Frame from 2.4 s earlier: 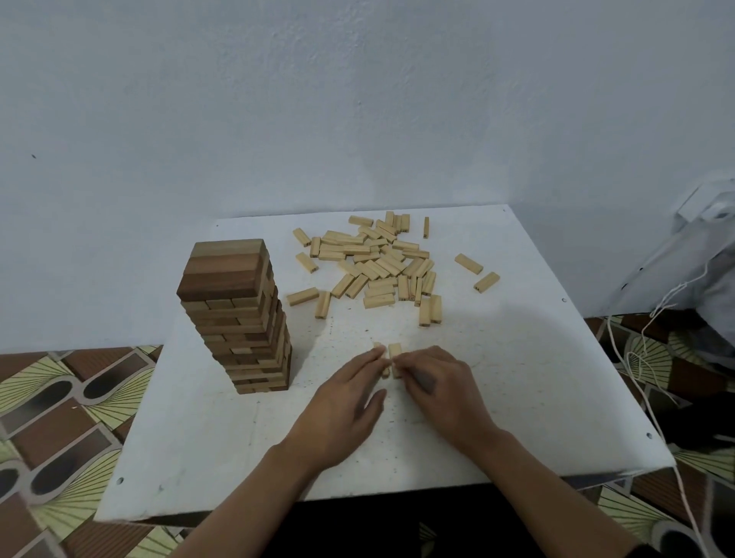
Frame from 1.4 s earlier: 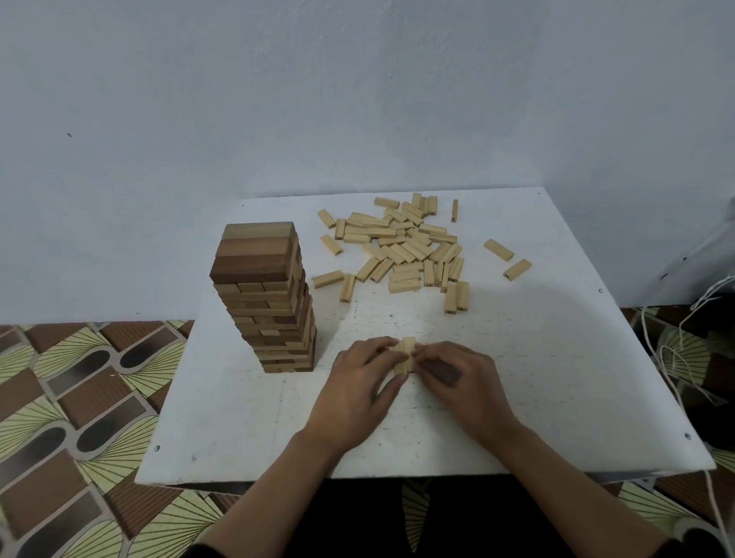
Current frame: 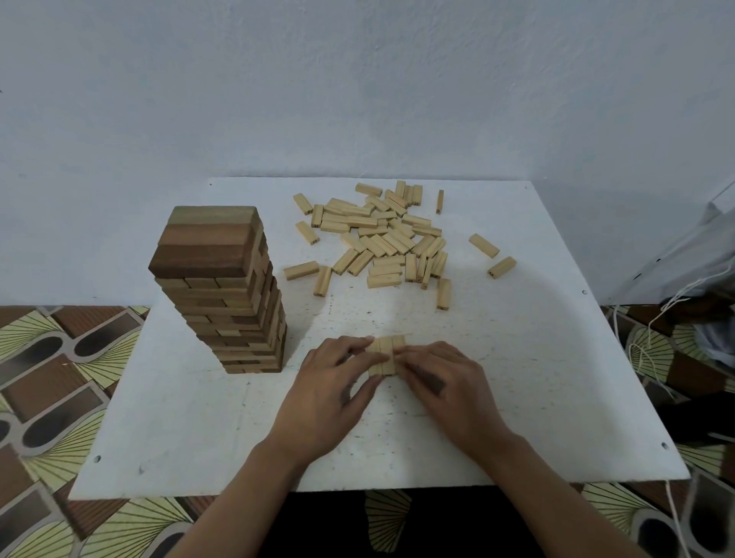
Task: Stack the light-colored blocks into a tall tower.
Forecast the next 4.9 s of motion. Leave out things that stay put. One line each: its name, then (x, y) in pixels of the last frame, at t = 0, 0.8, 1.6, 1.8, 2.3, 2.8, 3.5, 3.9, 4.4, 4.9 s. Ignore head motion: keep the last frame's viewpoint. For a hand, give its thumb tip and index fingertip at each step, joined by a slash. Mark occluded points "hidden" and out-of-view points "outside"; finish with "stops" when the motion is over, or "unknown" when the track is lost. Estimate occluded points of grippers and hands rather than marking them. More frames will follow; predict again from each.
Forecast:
light wooden block: (374, 357) (374, 357) (373, 356) (374, 357) (377, 354) (378, 353) (377, 345) (399, 347) (492, 342) (519, 341)
light wooden block: (387, 356) (388, 356) (388, 355) (388, 355) (390, 353) (393, 353) (391, 347) (413, 348) (508, 344) (534, 342)
light wooden block: (400, 353) (401, 354) (402, 355) (402, 354) (403, 353) (406, 354) (406, 350) (427, 349) (523, 345) (549, 342)
left hand: (378, 377)/(384, 356) (381, 378)/(385, 344) (369, 372)/(359, 344) (379, 378)/(361, 344) (379, 374)/(366, 348) (400, 379)/(376, 340) (392, 365)/(393, 317) (423, 371)/(415, 331) (528, 364)/(505, 324) (557, 360)/(528, 320)
right hand: (403, 370)/(398, 356) (414, 357)/(414, 342) (406, 370)/(411, 338) (400, 372)/(406, 339) (402, 368)/(406, 347) (400, 366)/(410, 333) (395, 364)/(402, 313) (418, 362)/(415, 326) (517, 361)/(510, 321) (545, 355)/(535, 313)

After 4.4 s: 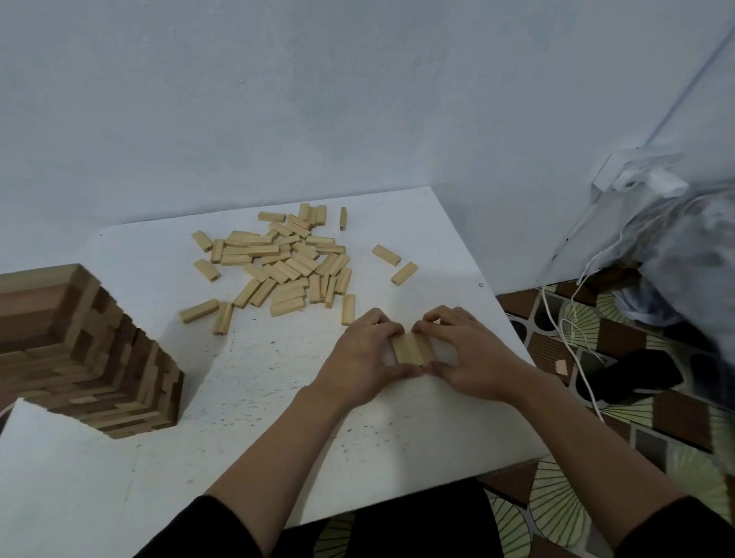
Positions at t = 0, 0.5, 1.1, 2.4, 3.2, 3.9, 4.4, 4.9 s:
light wooden block: (401, 350) (427, 343) stops
light wooden block: (413, 349) (439, 342) (440, 341) (431, 340) stops
light wooden block: (425, 347) (450, 340) (451, 340) (443, 338) stops
light wooden block: (348, 309) (348, 309) (348, 309) (348, 309) (315, 344) (260, 370) stops
light wooden block: (331, 292) (331, 292) (331, 292) (331, 292) (331, 292) (332, 322) (298, 354) (278, 370)
left hand: (427, 366)/(406, 331) (455, 357)/(429, 322) (456, 359)/(429, 321) (447, 357)/(419, 306) (329, 381)/(331, 358) (265, 408)/(274, 373) (265, 406)/(272, 368) (266, 408)/(266, 362)
right hand: (420, 364)/(412, 327) (447, 353)/(436, 314) (447, 354)/(434, 310) (440, 354)/(433, 309) (351, 328)/(339, 314) (333, 342)/(329, 316) (305, 391)/(296, 358) (293, 402)/(279, 369)

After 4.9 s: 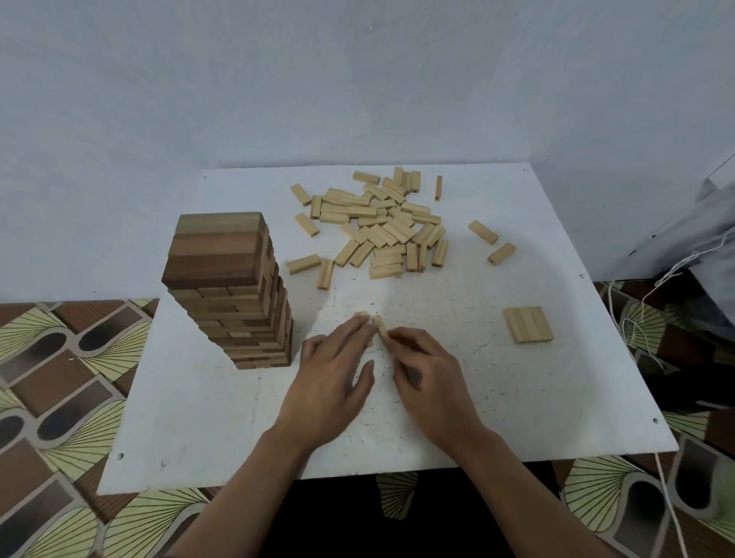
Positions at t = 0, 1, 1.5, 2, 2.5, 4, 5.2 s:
light wooden block: (386, 272) (386, 272) (386, 272) (386, 272) (386, 272) (386, 327) (399, 336)
left hand: (370, 363)/(372, 321) (370, 363)/(377, 325) (371, 362)/(374, 322) (370, 362)/(370, 323) (371, 360)/(373, 324) (362, 342)/(364, 300) (382, 348)/(371, 295)
right hand: (395, 362)/(384, 330) (384, 333)/(388, 332) (382, 334)/(384, 334) (393, 310)/(391, 295) (386, 295)/(387, 273) (372, 346)/(372, 304) (395, 328)/(401, 297)

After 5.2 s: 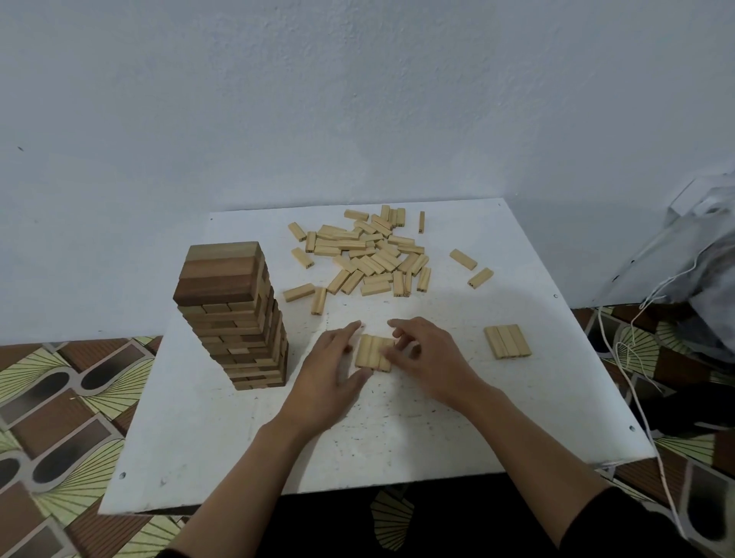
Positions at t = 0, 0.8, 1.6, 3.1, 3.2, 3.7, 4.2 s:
light wooden block: (364, 351) (378, 347) stops
light wooden block: (386, 354) (385, 368) (380, 373) stops
left hand: (370, 366)/(359, 317) (380, 379)/(378, 330) (367, 379)/(354, 346) (368, 379)/(354, 344) (368, 378)/(355, 344) (364, 377)/(355, 346) (373, 382)/(357, 334)
right hand: (382, 346)/(387, 319) (410, 358)/(402, 336) (404, 380)/(402, 340) (403, 375)/(407, 337) (402, 376)/(406, 338) (398, 378)/(403, 341) (382, 377)/(396, 319)

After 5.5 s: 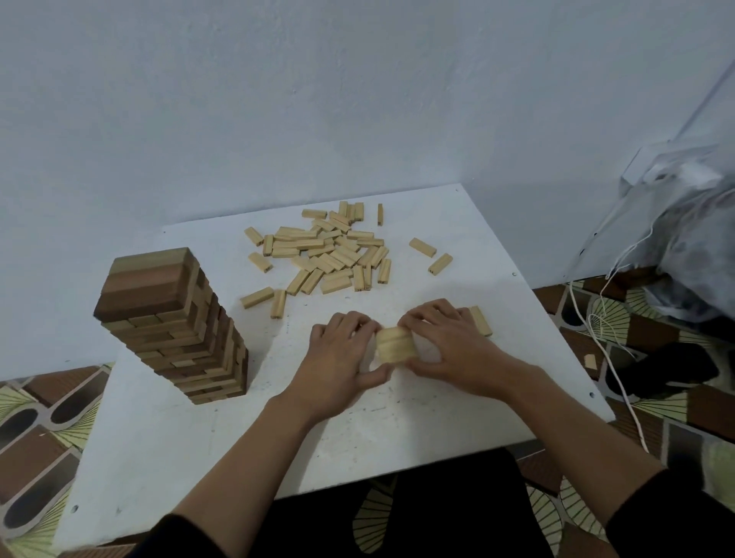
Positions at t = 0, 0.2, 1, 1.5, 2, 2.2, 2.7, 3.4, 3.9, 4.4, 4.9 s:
light wooden block: (393, 334) (437, 316) (466, 308) stops
light wooden block: (395, 344) (439, 327) (470, 317) stops
light wooden block: (397, 356) (442, 337) (473, 326) stops
light wooden block: (335, 284) (335, 284) (335, 284) (335, 284) (335, 284) (335, 284) (335, 284) (335, 284) (335, 284) (338, 296) (335, 346)
left hand: (395, 365)/(380, 334) (439, 345)/(423, 318) (475, 332)/(453, 309) (473, 333)/(453, 306) (465, 341)/(432, 300) (464, 338)/(438, 302) (461, 340)/(444, 308) (460, 341)/(442, 310) (398, 320)/(400, 301) (345, 329)/(338, 307) (331, 374)/(332, 351)
right hand: (403, 358)/(400, 329) (445, 342)/(441, 312) (483, 326)/(467, 303) (480, 332)/(467, 296) (491, 328)/(481, 296) (492, 331)/(482, 297) (492, 329)/(481, 298) (493, 328)/(481, 298) (500, 321)/(489, 301) (413, 317)/(406, 306) (354, 297)/(352, 277)

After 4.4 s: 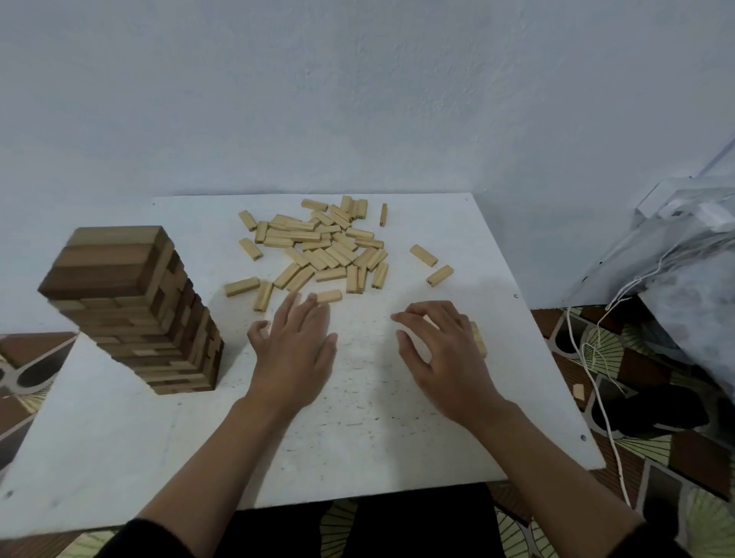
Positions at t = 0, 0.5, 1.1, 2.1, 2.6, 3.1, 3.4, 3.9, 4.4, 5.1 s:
light wooden block: (326, 297) (313, 350) (306, 356) (305, 354) (307, 353) (306, 356) (308, 358) (310, 374) stops
light wooden block: (351, 280) (349, 280) (324, 347) (319, 353) (321, 352) (320, 354) (322, 355) (323, 373) stops
light wooden block: (362, 280) (362, 280) (362, 280) (348, 318) (335, 352) (336, 357) (338, 354) (337, 370) stops
left hand: (329, 333)/(325, 309) (307, 381)/(312, 356) (307, 373)/(305, 339) (313, 377)/(319, 343) (313, 380)/(315, 343) (312, 376)/(305, 332) (314, 375)/(307, 340) (323, 393)/(305, 343) (321, 393)/(304, 342) (324, 394)/(316, 352)
right hand: (403, 332)/(396, 317) (343, 300)/(344, 278) (340, 360)/(320, 348) (351, 322)/(346, 320) (328, 360)/(333, 332) (320, 385)/(331, 332) (324, 377)/(329, 329) (324, 391)/(319, 346) (324, 401)/(324, 344) (329, 392)/(323, 353)

